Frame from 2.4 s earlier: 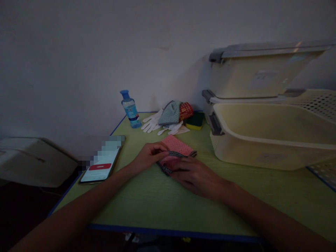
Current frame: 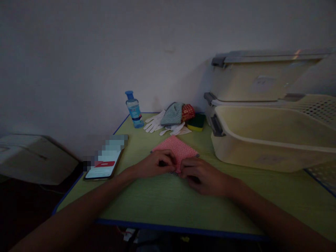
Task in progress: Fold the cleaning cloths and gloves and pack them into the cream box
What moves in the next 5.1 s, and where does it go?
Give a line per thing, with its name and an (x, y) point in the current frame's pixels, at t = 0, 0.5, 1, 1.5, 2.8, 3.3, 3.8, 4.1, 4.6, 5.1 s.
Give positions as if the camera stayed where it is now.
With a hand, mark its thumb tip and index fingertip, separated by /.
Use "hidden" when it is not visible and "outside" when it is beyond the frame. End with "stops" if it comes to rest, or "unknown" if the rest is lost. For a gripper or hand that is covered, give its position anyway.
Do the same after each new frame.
pink cloth with checkered trim: (176, 152) (176, 153) (176, 153) (176, 152) (180, 159) (180, 160) (179, 161) (178, 161) (180, 164) (182, 161)
left hand: (176, 169)/(175, 173) (177, 168)/(180, 150) (177, 168)/(181, 150) (176, 166)/(181, 150) (171, 154)/(173, 141) (178, 165)/(178, 146) (178, 168)/(177, 147) (178, 171)/(177, 148) (174, 162)/(172, 155) (177, 184)/(179, 165)
right hand: (189, 178)/(182, 183) (185, 164)/(182, 166) (181, 166)/(183, 165) (178, 168)/(180, 165) (188, 154)/(190, 162) (182, 164)/(180, 146) (182, 166)/(180, 148) (184, 168)/(181, 150) (190, 167)/(193, 169) (189, 187)/(185, 169)

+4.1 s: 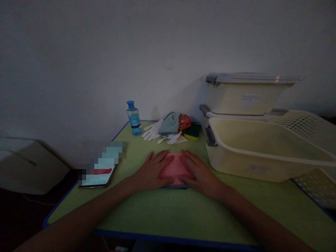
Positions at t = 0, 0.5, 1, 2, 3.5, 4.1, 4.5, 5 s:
pink cloth with checkered trim: (174, 170) (176, 173) (179, 170) (178, 162) (177, 171) (174, 170) (179, 171) (179, 172)
left hand: (174, 180)/(174, 157) (171, 170)/(169, 163) (173, 193)/(175, 174) (165, 166)/(169, 169) (165, 160)/(168, 162) (165, 161)/(173, 161) (178, 175)/(180, 161) (180, 184)/(179, 160)
right hand: (180, 177)/(177, 158) (186, 176)/(189, 178) (184, 196)/(181, 178) (194, 172)/(187, 171) (187, 162)/(185, 165) (184, 173)/(180, 165) (181, 173)/(179, 161) (184, 179)/(180, 160)

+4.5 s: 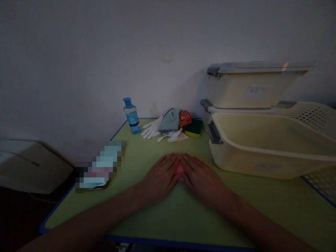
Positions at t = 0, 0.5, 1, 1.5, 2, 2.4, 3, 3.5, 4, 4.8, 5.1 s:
pink cloth with checkered trim: (180, 170) (180, 171) (179, 166) (181, 172) (178, 172) (179, 171) (182, 167) (178, 163) (178, 164) (178, 172) (181, 171)
left hand: (179, 175)/(181, 160) (181, 184)/(179, 159) (173, 173)/(179, 157) (186, 188)/(191, 178) (187, 186)/(191, 175) (190, 195)/(193, 180) (179, 167)/(181, 169) (177, 164)/(179, 165) (175, 164)/(176, 163) (172, 165)/(171, 163) (173, 162)/(173, 156)
right hand: (182, 173)/(179, 159) (185, 179)/(180, 158) (194, 166)/(187, 159) (191, 148)/(187, 149) (176, 164)/(176, 166) (177, 165)/(173, 162) (181, 167)/(177, 160) (181, 166)/(178, 159) (181, 165)/(179, 163) (186, 171)/(181, 166) (188, 166)/(186, 169)

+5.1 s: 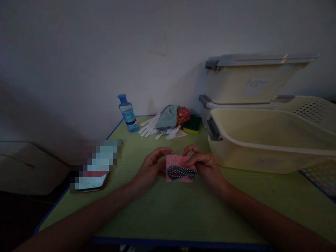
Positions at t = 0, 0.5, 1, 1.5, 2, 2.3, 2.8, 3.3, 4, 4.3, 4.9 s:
pink cloth with checkered trim: (180, 169) (180, 164) (180, 162) (180, 160) (177, 161) (178, 151) (175, 149) (180, 146) (181, 146) (202, 126) (299, 103)
left hand: (172, 160)/(172, 154) (177, 167)/(178, 158) (173, 158)/(177, 154) (175, 166)/(177, 151) (167, 157)/(167, 147) (170, 156)/(164, 145) (164, 147)/(162, 146) (165, 153)/(162, 137) (164, 148)/(159, 140) (171, 133)/(165, 115) (270, 133)/(255, 125)
right hand: (188, 163)/(186, 167) (192, 161)/(178, 166) (189, 158)/(180, 154) (183, 154)/(183, 150) (185, 150)/(184, 150) (187, 149)/(186, 146) (185, 154)/(184, 149) (191, 149)/(189, 147) (189, 149)/(187, 147) (219, 133)/(212, 130) (322, 101)/(316, 104)

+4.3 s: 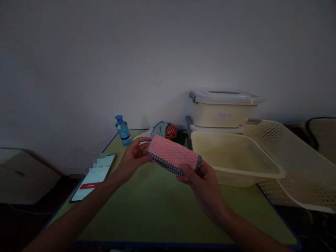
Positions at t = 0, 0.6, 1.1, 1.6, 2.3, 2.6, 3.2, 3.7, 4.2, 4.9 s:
pink cloth with checkered trim: (173, 155) (238, 141) (228, 153) (212, 162) (208, 174) (208, 175) (206, 177) stops
open cream plastic box: (232, 157) (232, 157) (230, 169) (230, 175) stops
left hand: (154, 156)/(151, 141) (220, 161)/(213, 153) (220, 179)/(212, 183) (214, 181)/(211, 188) (213, 181)/(212, 188) (214, 180)/(212, 188) stops
right hand: (181, 163)/(181, 157) (249, 142)/(249, 142) (240, 154)/(235, 148) (220, 165)/(218, 166) (231, 184)/(212, 181) (227, 180)/(213, 185) (216, 192)/(202, 178) (228, 180)/(212, 185) (235, 187)/(212, 187) (224, 182)/(211, 184)

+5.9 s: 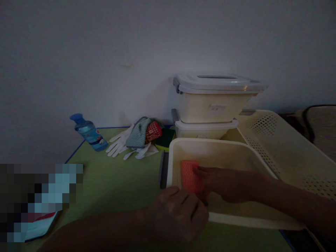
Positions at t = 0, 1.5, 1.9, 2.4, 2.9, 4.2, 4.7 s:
pink cloth with checkered trim: (192, 178) (197, 166) stops
grey-blue cloth: (138, 134) (129, 140) (95, 134) (73, 165) stops
open cream plastic box: (226, 183) (229, 163) stops
left hand: (202, 207)/(197, 209) (139, 145)/(138, 142) (122, 135)/(121, 132) (96, 129)/(61, 121) unknown
right hand: (212, 185)/(203, 193) (141, 176)/(134, 179) (142, 177)/(135, 181) stops

